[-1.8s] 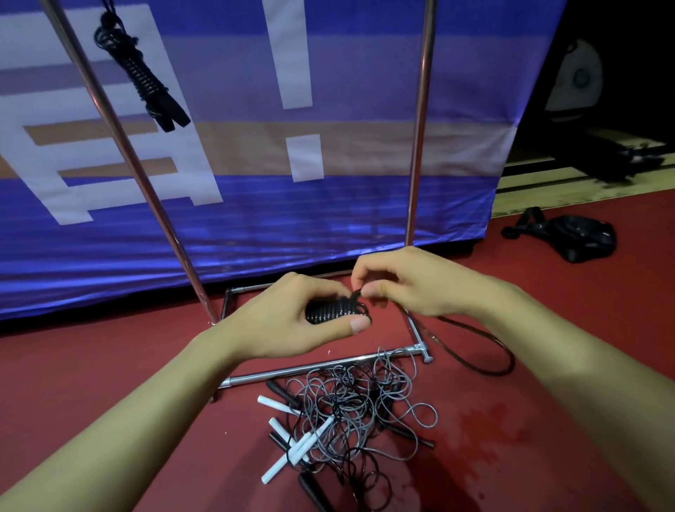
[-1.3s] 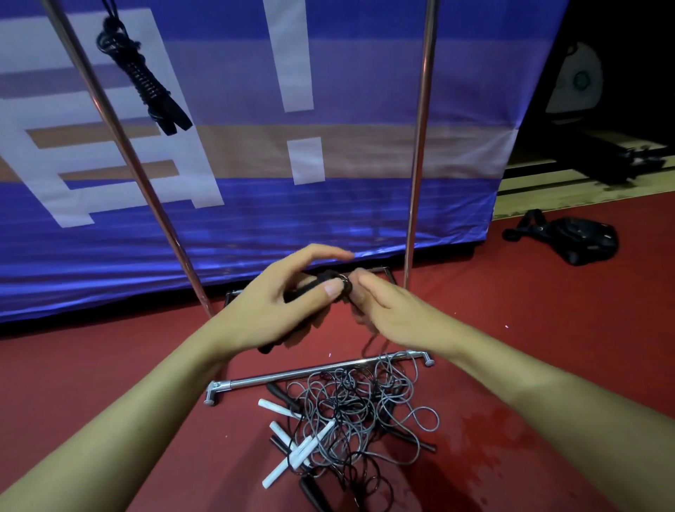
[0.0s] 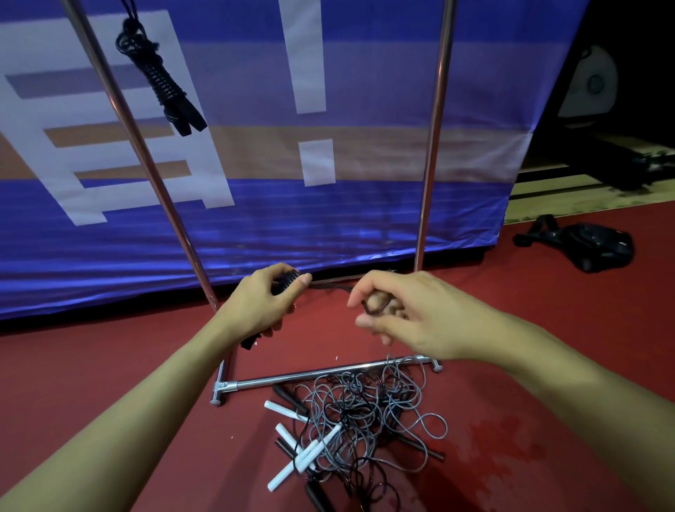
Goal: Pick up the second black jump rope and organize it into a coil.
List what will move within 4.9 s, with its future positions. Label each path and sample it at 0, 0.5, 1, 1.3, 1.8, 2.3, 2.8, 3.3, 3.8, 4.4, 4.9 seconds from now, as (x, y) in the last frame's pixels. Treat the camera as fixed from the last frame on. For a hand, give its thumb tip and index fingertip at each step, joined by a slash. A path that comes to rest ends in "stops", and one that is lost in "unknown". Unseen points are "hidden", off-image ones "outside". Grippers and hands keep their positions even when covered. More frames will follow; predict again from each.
black jump rope (coiled): (285, 282) (310, 288) (316, 280) (318, 283) (325, 282) (324, 272) (320, 266) (318, 281) (325, 286) (331, 292) (333, 289)
left hand: (310, 274)/(302, 284) (334, 282)/(328, 287) (339, 273)/(335, 273) (344, 279)/(341, 272) (354, 279)/(348, 269) (349, 253)/(352, 259) (345, 247)/(346, 254) (347, 270)/(342, 265) (351, 290)/(342, 273) (360, 301)/(346, 274) (363, 295)/(349, 272)
right hand: (360, 322)/(354, 310) (371, 241)/(356, 269) (360, 287)/(341, 265) (363, 294)/(359, 276) (355, 293)/(363, 278) (359, 274)/(368, 265) (356, 262)/(365, 260) (360, 268)/(350, 275) (361, 297)/(363, 296) (362, 297)/(366, 296) (363, 282)/(355, 300)

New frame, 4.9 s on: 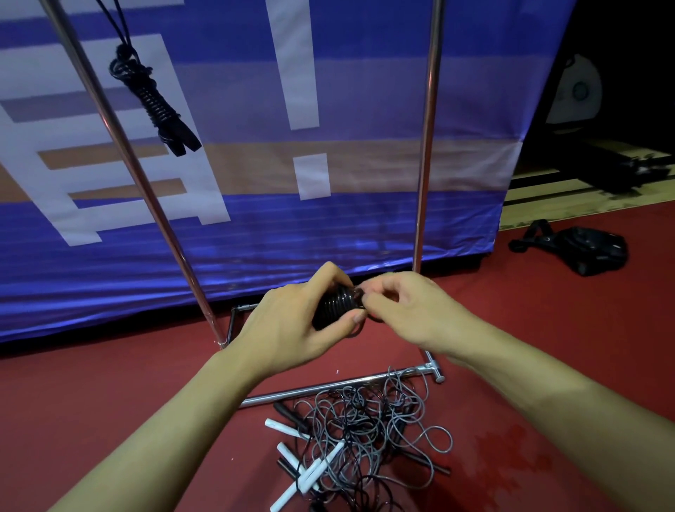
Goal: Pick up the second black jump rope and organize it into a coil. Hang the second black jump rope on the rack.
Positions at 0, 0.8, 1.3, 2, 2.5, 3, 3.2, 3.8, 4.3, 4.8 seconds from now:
black jump rope (coiled): (331, 307) (321, 312) (306, 308) (174, 156) (192, 128) (197, 136) (202, 141) (210, 134) stops
black jump rope (loose cord): (359, 494) (359, 494) (359, 494) (359, 494) (359, 494) (359, 494) (359, 494) (359, 494) (359, 494) (345, 508)
left hand: (362, 313)/(347, 289) (354, 312)/(342, 299) (323, 270)/(319, 273) (193, 128)/(200, 133) (186, 92)/(185, 87) (197, 106)/(185, 98) (203, 125)/(188, 109) (279, 356)/(275, 338) (318, 478)/(315, 463) outside
right hand: (362, 300)/(354, 318) (362, 273)/(366, 288) (422, 157)/(409, 171) outside outside outside outside (311, 293)/(318, 277) (369, 440)/(367, 430) (367, 470)/(364, 463)

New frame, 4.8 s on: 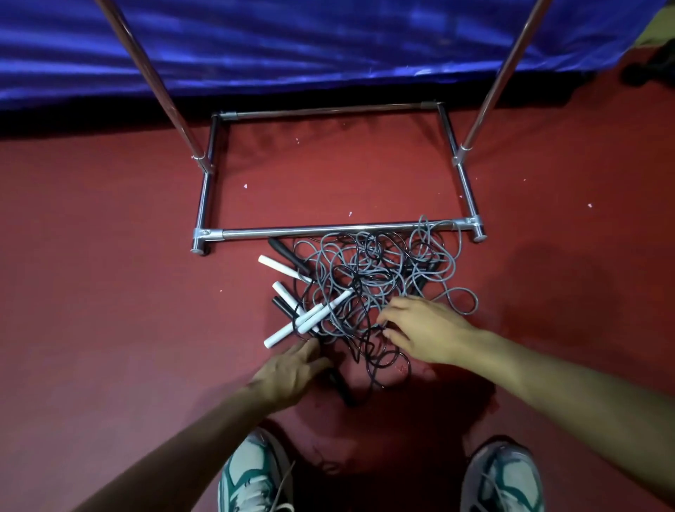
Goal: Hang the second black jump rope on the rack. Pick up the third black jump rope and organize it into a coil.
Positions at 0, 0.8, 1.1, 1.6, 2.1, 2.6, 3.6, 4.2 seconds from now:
right hand: (383, 329)/(379, 319) outside/(596, 93) unknown

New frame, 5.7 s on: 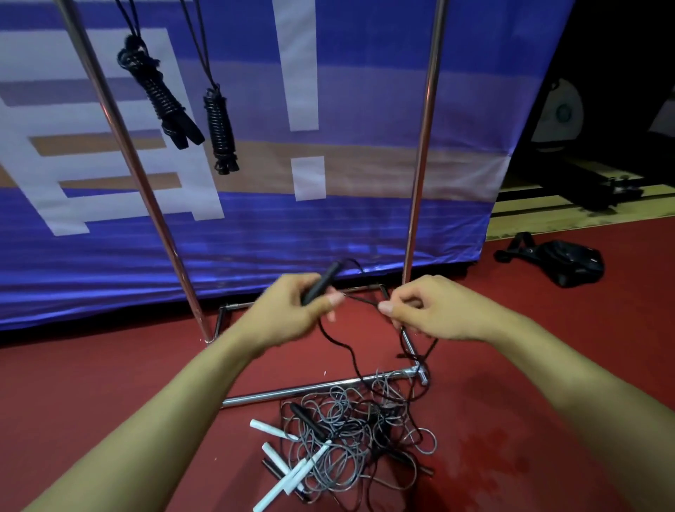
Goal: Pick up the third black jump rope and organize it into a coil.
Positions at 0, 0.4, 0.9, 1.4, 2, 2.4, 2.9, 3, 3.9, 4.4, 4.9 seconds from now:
black jump rope (loose cord): (321, 287) (334, 295) (285, 288) (338, 285) (270, 267) (349, 293) (305, 287) (341, 297) (353, 293) (349, 287) (309, 273)
left hand: (343, 294)/(331, 308) (355, 315)/(355, 301) (303, 300)/(301, 295) (356, 291)/(353, 292) (282, 272)/(284, 266) (368, 302)/(363, 304) (321, 297)/(317, 297) (357, 306)/(355, 304) (371, 306)/(367, 303) (367, 295)/(363, 294) (321, 285)/(326, 276)
right hand: (379, 305)/(403, 328) (381, 299)/(397, 323) (389, 311)/(413, 331) (368, 319)/(377, 339) (400, 300)/(417, 329) (362, 303)/(380, 332) (386, 300)/(406, 326) (372, 291)/(386, 320) (367, 291)/(376, 307) (379, 287)/(398, 315) (387, 296)/(392, 316)

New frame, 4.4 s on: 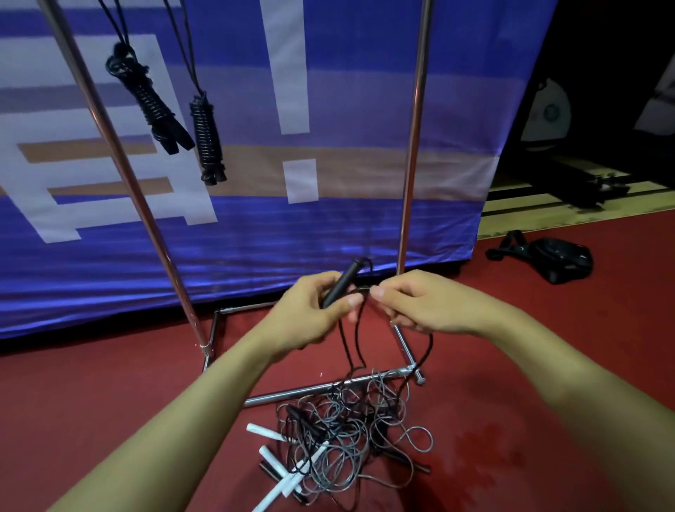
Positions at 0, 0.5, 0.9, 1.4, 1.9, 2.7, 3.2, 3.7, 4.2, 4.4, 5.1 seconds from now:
black jump rope (loose cord): (341, 287) (301, 275) (285, 260) (348, 284) (263, 264) (354, 291) (259, 265) (311, 281) (371, 328) (366, 327) (344, 292)
left hand: (359, 295)/(355, 295) (313, 286)/(318, 277) (300, 264)/(298, 275) (366, 294)/(364, 291) (279, 264)/(273, 278) (370, 299)/(367, 297) (270, 266)/(269, 270) (323, 285)/(318, 290) (388, 306)/(385, 311) (386, 309)/(385, 306) (345, 269)/(351, 274)
right hand: (370, 287)/(389, 314) (379, 295)/(383, 315) (386, 313)/(415, 333) (364, 265)/(372, 297) (409, 320)/(429, 336) (369, 292)/(374, 314) (396, 312)/(419, 329) (393, 284)/(386, 293) (405, 243)/(405, 237) (401, 251)/(403, 271) (363, 277)/(348, 293)

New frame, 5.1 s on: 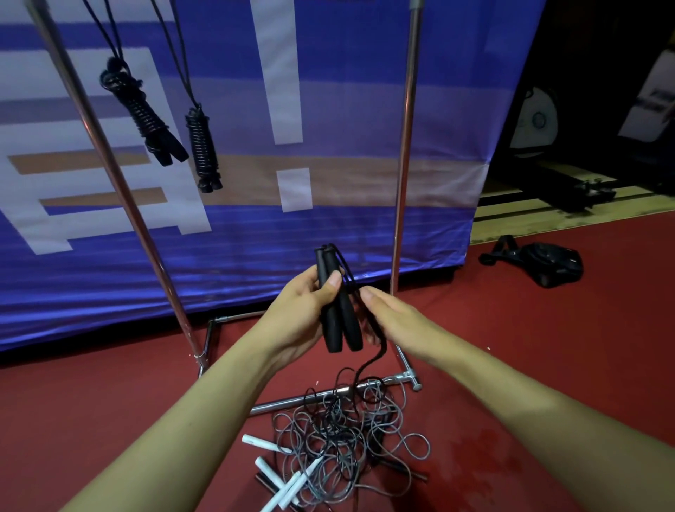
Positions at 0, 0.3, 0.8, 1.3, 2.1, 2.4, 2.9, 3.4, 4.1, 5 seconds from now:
black jump rope (loose cord): (339, 301) (333, 296) (350, 307) (373, 373) (334, 297) (339, 334) (380, 322) (304, 264) (288, 315) (380, 346)
left hand: (339, 278)/(345, 284) (331, 265)/(337, 270) (345, 299)/(328, 226) (378, 402)/(366, 406) (344, 322)/(326, 331) (362, 353)/(338, 362) (392, 355)/(347, 372) (323, 277)/(311, 282) (300, 329)/(285, 331) (378, 344)/(353, 388)
right hand: (356, 286)/(342, 302) (327, 322)/(324, 316) (365, 332)/(367, 338) (395, 374)/(389, 381) (377, 325)/(386, 334) (358, 330)/(357, 326) (384, 311)/(375, 317) (361, 309)/(364, 326) (385, 341)/(386, 354) (385, 310)/(379, 311)

